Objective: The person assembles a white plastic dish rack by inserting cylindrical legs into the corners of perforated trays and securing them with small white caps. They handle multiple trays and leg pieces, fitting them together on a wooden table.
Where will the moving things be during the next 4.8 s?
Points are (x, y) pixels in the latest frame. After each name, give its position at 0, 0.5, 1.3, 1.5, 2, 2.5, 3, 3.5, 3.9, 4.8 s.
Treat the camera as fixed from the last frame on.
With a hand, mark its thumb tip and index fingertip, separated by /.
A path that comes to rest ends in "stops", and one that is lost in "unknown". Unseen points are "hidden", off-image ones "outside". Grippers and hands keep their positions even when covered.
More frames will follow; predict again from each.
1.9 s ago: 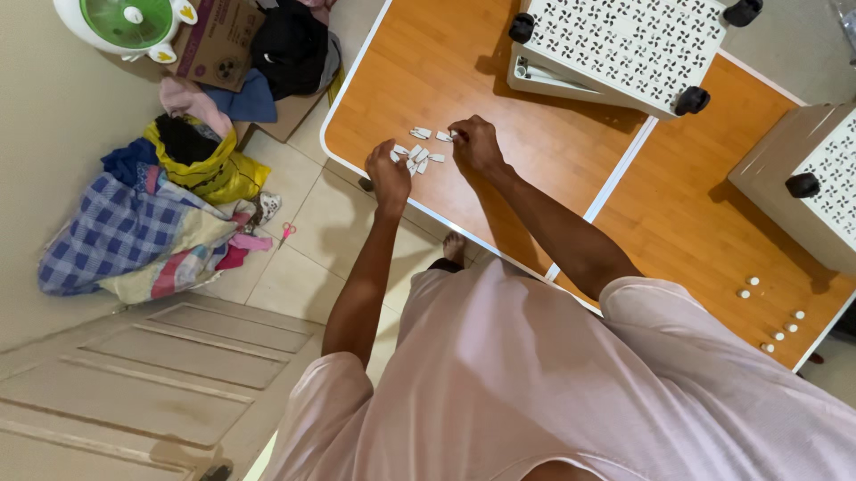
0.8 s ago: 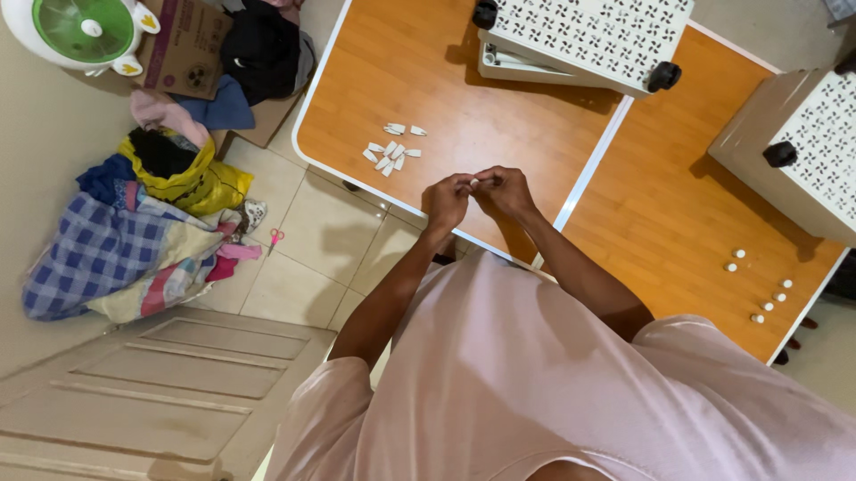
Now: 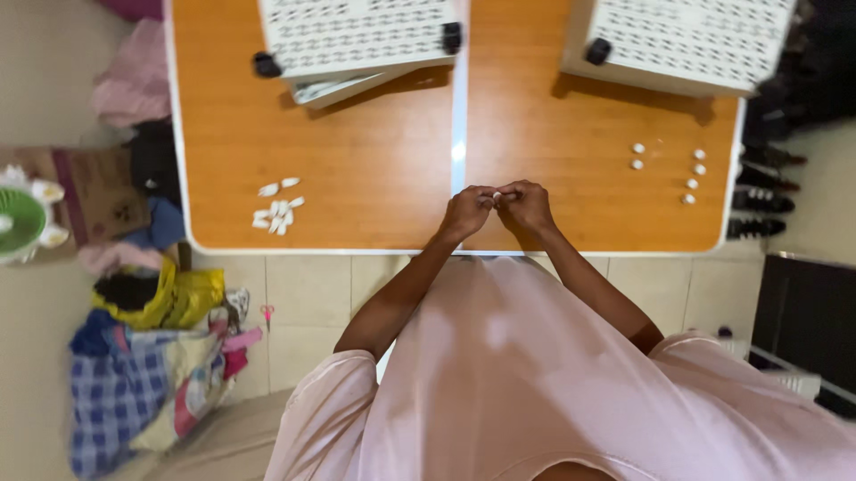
small white plastic cap: (496, 196) (610, 189) (608, 182) stops
left hand: (490, 198)/(495, 192) (572, 204)/(582, 190) (470, 190)/(471, 176) (374, 204)/(361, 195) (281, 238)/(236, 229) (281, 232)/(258, 217) (278, 232)/(261, 214) (275, 236)/(243, 224) (317, 232)/(287, 217) (363, 228)/(347, 204)
right hand: (502, 196)/(501, 195) (612, 191)/(612, 190) (620, 172)/(614, 168) (513, 168)/(509, 153) (306, 176)/(307, 172) (295, 204)/(282, 194) (319, 188)/(306, 177) (377, 177)/(366, 163) (465, 183)/(463, 165) (496, 211)/(515, 189)

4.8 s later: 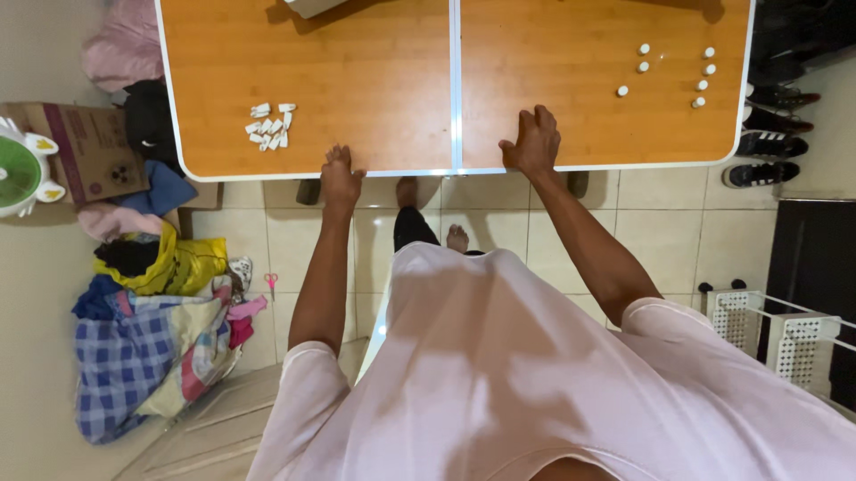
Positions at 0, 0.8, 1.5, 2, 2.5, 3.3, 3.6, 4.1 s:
small white plastic cap: (286, 107) (286, 107) (291, 129) (345, 113) (497, 120) (584, 134) (587, 130) (599, 140)
left hand: (363, 173)/(346, 147) (267, 156)/(228, 139) (287, 137)/(288, 127) (335, 111)/(334, 105) (486, 122)/(495, 113) (573, 136)/(585, 123) (561, 138)/(574, 123) (447, 123)/(448, 102)
right hand: (503, 145)/(522, 120) (386, 130)/(380, 98) (294, 127)/(290, 126) (348, 112)/(348, 113) (499, 125)/(506, 124) (581, 141)/(589, 142) (581, 137)/(592, 139) (525, 80)/(519, 89)

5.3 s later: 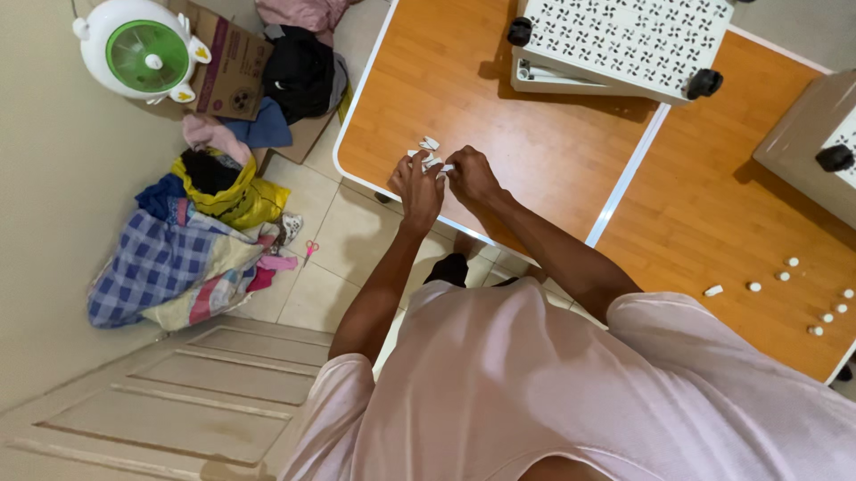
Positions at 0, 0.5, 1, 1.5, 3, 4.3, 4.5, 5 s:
small white plastic cap: (447, 167) (489, 163) (585, 207) (657, 261) (657, 270) stops
small white plastic cap: hidden hidden hidden hidden hidden (442, 155) (448, 156) (524, 172)
left hand: (443, 179)/(441, 168) (485, 169)/(482, 166) (575, 221)/(582, 213) (635, 276)/(651, 267) (520, 192)/(521, 176) (411, 170)/(407, 156) (410, 169)/(406, 158) (470, 178)/(468, 167)
right hand: (455, 171)/(449, 163) (493, 164)/(494, 157) (591, 210)/(586, 204) (661, 262)/(656, 257) (577, 203)/(579, 192) (447, 157)/(446, 152) (454, 160)/(453, 152) (535, 178)/(534, 170)

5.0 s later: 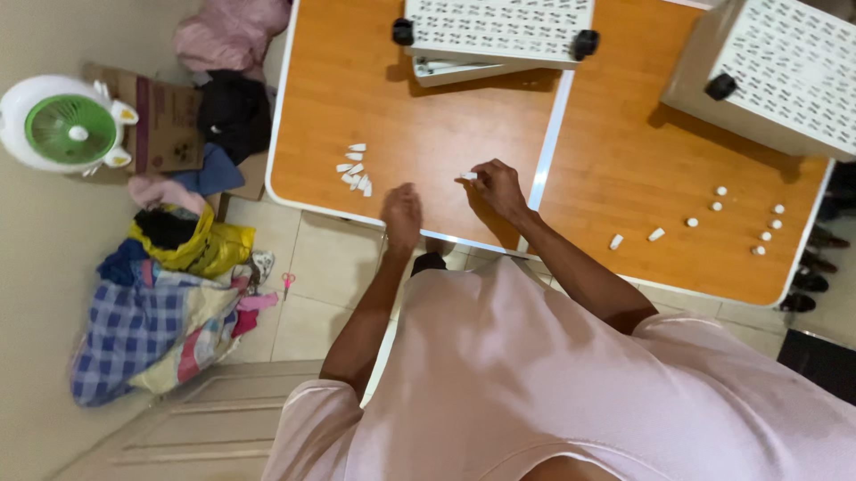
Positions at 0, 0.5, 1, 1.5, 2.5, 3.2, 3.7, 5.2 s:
white perforated tray with black wheels: (498, 28) (498, 28) (498, 28) (498, 28) (498, 28) (487, 5) outside (482, 161)
small white plastic cap: (468, 175) (555, 207) (580, 220) stops
left hand: (412, 196)/(408, 186) (549, 203)/(552, 198) (574, 221)/(580, 213) (554, 202)/(556, 185) (386, 43)/(366, 28) (410, 12)/(403, 5) (395, 33)/outside (374, 157)/(377, 147)
right hand: (478, 180)/(475, 172) (558, 213)/(562, 206) (586, 227)/(590, 221) (581, 210)/(589, 201) (598, 28)/(590, 32) (562, 18)/(564, 23) (575, 38)/(580, 14) (590, 163)/(580, 157)

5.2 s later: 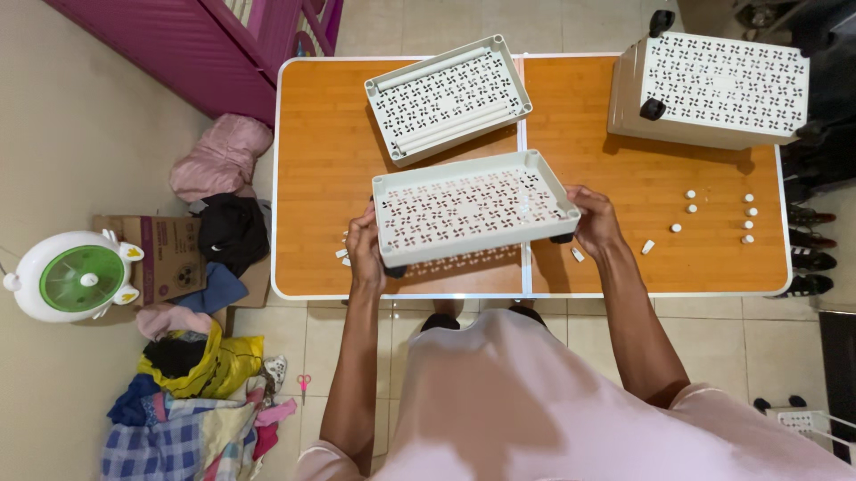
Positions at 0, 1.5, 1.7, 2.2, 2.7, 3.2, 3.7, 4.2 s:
white perforated tray with black wheels: (473, 210) (471, 238) stops
white perforated tray without wheels: (448, 100) (448, 100) (448, 100) (448, 100) (451, 84) (449, 78) (445, 83) (444, 76)
left hand: (374, 224)/(376, 215) (399, 247)/(395, 221) (399, 247)/(395, 220) (396, 219)/(383, 200) (402, 142)/(397, 126) (398, 142)/(407, 138) (399, 149)/(406, 134) (395, 141)/(398, 126)
right hand: (573, 194)/(563, 190) (546, 249)/(544, 226) (548, 252)/(545, 227) (551, 222)/(559, 207) (522, 125)/(524, 103) (518, 107)/(507, 99) (513, 115)/(500, 105) (512, 94)/(509, 81)

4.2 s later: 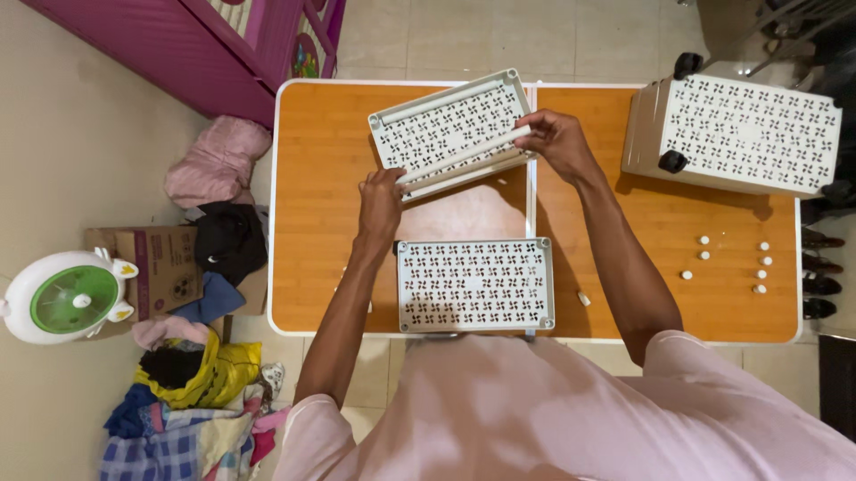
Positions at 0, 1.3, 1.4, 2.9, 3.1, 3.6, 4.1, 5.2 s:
white perforated tray without wheels: (452, 135) (445, 153) (445, 153) (445, 153) (445, 153) (445, 153) (445, 153) (449, 139)
white cylindrical leg tube: (463, 155) (408, 225) (407, 227) (399, 235) stops
left hand: (398, 185)/(401, 170) (401, 245)/(398, 233) (402, 242)/(399, 232) (410, 246)/(404, 235) (410, 247)/(404, 236) (409, 249)/(404, 237) (408, 248)/(403, 240) (400, 188)/(397, 175)
right hand: (520, 141)/(518, 128) (407, 231)/(400, 218) (406, 235)/(399, 221) (392, 246)/(383, 235) (387, 249)/(384, 238) (387, 255)/(388, 237) (391, 255)/(394, 239) (455, 172)/(446, 160)

